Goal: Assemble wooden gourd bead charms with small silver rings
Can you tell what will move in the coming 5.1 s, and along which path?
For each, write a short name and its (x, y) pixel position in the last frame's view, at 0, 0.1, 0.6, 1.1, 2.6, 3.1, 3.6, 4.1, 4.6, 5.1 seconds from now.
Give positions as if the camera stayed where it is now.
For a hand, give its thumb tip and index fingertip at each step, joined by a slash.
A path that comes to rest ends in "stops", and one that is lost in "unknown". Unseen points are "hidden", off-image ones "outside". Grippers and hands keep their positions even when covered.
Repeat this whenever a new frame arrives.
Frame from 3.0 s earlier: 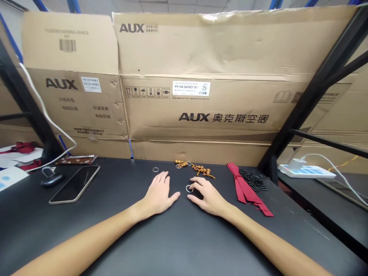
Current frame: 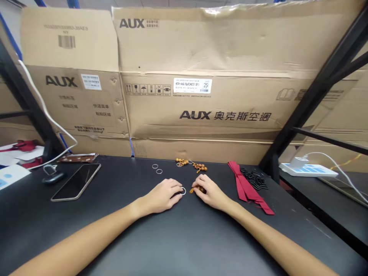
wooden gourd bead charm: (197, 189) (197, 190) (196, 192) (197, 195) (196, 196) (196, 196) (192, 195) (192, 195) (189, 194) (188, 194)
right hand: (196, 188)/(193, 190) (195, 190)/(193, 191) (192, 193)/(191, 194) (194, 199)/(191, 196) (196, 195)/(190, 194) (197, 196)/(191, 197) (195, 195)/(189, 197) (193, 193)/(189, 196) (192, 193)/(191, 196) (191, 191)/(191, 195)

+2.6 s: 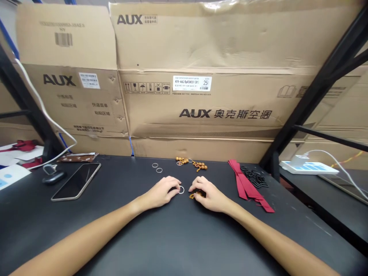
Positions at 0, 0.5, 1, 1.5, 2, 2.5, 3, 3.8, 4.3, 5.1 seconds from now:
small silver ring: (181, 189) (181, 190) (182, 193) (182, 193) (182, 191) (183, 190) (193, 205) (187, 198) (184, 193) (184, 189)
wooden gourd bead charm: (196, 195) (196, 195) (192, 193) (192, 194) (189, 193) (188, 193) (187, 192) (191, 188) (189, 189) (188, 191)
left hand: (179, 190)/(180, 193) (181, 193)/(182, 193) (182, 193)/(182, 195) (182, 197)/(182, 195) (181, 191)/(181, 194) (182, 190)/(181, 194) (183, 189)/(182, 195) (185, 201)/(184, 200) (184, 193)/(183, 197) (183, 187)/(180, 195)
right hand: (196, 194)/(190, 193) (197, 195)/(191, 196) (195, 193)/(189, 196) (193, 192)/(189, 194) (192, 191)/(191, 195) (191, 189)/(191, 194) (190, 189)/(190, 194) (193, 186)/(194, 191) (192, 187)/(192, 191) (189, 191)/(185, 188)

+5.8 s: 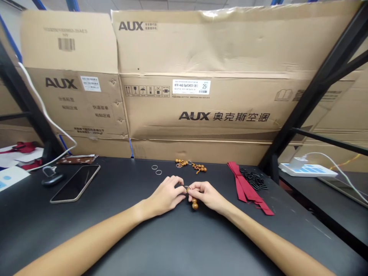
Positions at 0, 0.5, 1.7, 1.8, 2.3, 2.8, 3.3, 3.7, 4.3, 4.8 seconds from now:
small silver ring: (186, 189) (187, 190) (186, 190) (186, 189) (186, 191) (188, 193) stops
wooden gourd bead charm: (194, 202) (197, 204) (194, 200) (194, 199) (195, 200) (196, 192) (191, 196) (193, 192) stops
left hand: (184, 194)/(184, 194) (186, 196)/(185, 195) (184, 190)/(183, 194) (185, 190)/(183, 194) (185, 191)/(184, 195) (186, 195)/(186, 197) (188, 201)/(185, 198) (184, 194)/(184, 197) stops

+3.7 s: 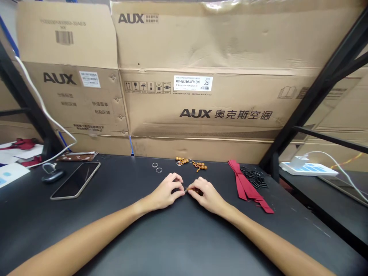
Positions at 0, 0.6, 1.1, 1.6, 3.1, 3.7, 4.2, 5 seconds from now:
small silver ring: (186, 191) (186, 190) (186, 192) (185, 192) (184, 171) stops
wooden gourd bead charm: (193, 189) (193, 191) (194, 192) (192, 193) (183, 164) stops
wooden gourd bead charm: (201, 166) (201, 166) (201, 166) (201, 166) (201, 166) (201, 166) (201, 166) (200, 178)
wooden gourd bead charm: (197, 164) (197, 164) (197, 164) (197, 164) (197, 164) (197, 164) (197, 164) (195, 173)
left hand: (184, 192)/(184, 195) (184, 194)/(184, 196) (184, 194)/(184, 197) (183, 193)/(183, 196) (181, 193)/(181, 181) (181, 193)/(180, 181) (182, 193)/(180, 181) (174, 184)/(167, 173)
right hand: (188, 190)/(188, 193) (189, 190)/(189, 193) (189, 190)/(188, 193) (188, 193)/(187, 195) (188, 197)/(186, 182) (188, 198)/(186, 181) (194, 177)/(196, 164) (202, 180)/(200, 177)

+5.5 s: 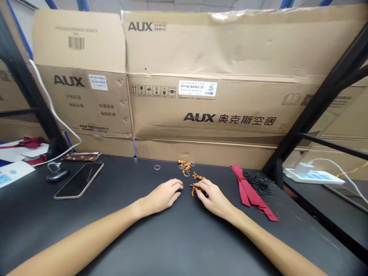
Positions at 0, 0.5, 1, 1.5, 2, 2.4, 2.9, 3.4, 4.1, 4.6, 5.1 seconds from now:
small silver ring: hidden (180, 189) (182, 192) (184, 194) (188, 194) (187, 192) (185, 193) (186, 192) (188, 194) (189, 195) (190, 201)
wooden gourd bead charm: (195, 189) (196, 194) (196, 193) (197, 195) (192, 196) (196, 195) stops
left hand: (181, 192)/(185, 190) (179, 189)/(178, 193) (180, 189)/(179, 196) (183, 191)/(182, 197) (187, 194)/(187, 199) (188, 196)/(188, 198) (185, 194)/(185, 197) (186, 195)/(186, 198) (188, 197)/(188, 199) (188, 201)/(188, 202) (188, 206)/(191, 207)
right hand: (198, 189)/(192, 187) (197, 192)/(192, 194) (195, 194)/(195, 197) (191, 196)/(187, 189) (191, 193)/(189, 196) (191, 192)/(191, 193) (193, 194)/(192, 197) (193, 191)/(195, 196) (191, 194)/(191, 197) (192, 194)/(192, 197) (190, 198)/(186, 197)

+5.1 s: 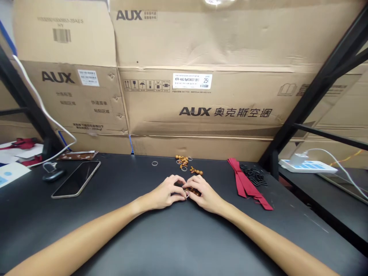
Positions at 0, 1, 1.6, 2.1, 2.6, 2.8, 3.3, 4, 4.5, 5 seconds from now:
small silver ring: (187, 195) (185, 194) (185, 192) (185, 192) (184, 193) (184, 193) (184, 192) (176, 179) (172, 171) (172, 168)
wooden gourd bead charm: (194, 191) (193, 194) (194, 192) (194, 192) (193, 194) (193, 193) (193, 192) (189, 188) (177, 172) (179, 171)
left hand: (185, 200)/(188, 201) (184, 196)/(183, 197) (183, 196)/(183, 198) (183, 195)/(183, 197) (183, 195)/(183, 197) (183, 195)/(183, 197) (183, 195)/(184, 198) (179, 188)/(179, 191) (178, 187)/(178, 176) (180, 189)/(181, 177)
right hand: (187, 192)/(183, 191) (188, 193)/(187, 195) (189, 190)/(188, 192) (189, 190)/(188, 192) (187, 193)/(185, 194) (187, 192)/(185, 194) (188, 191)/(187, 193) (189, 188)/(189, 185) (189, 188)/(188, 181) (187, 193)/(185, 182)

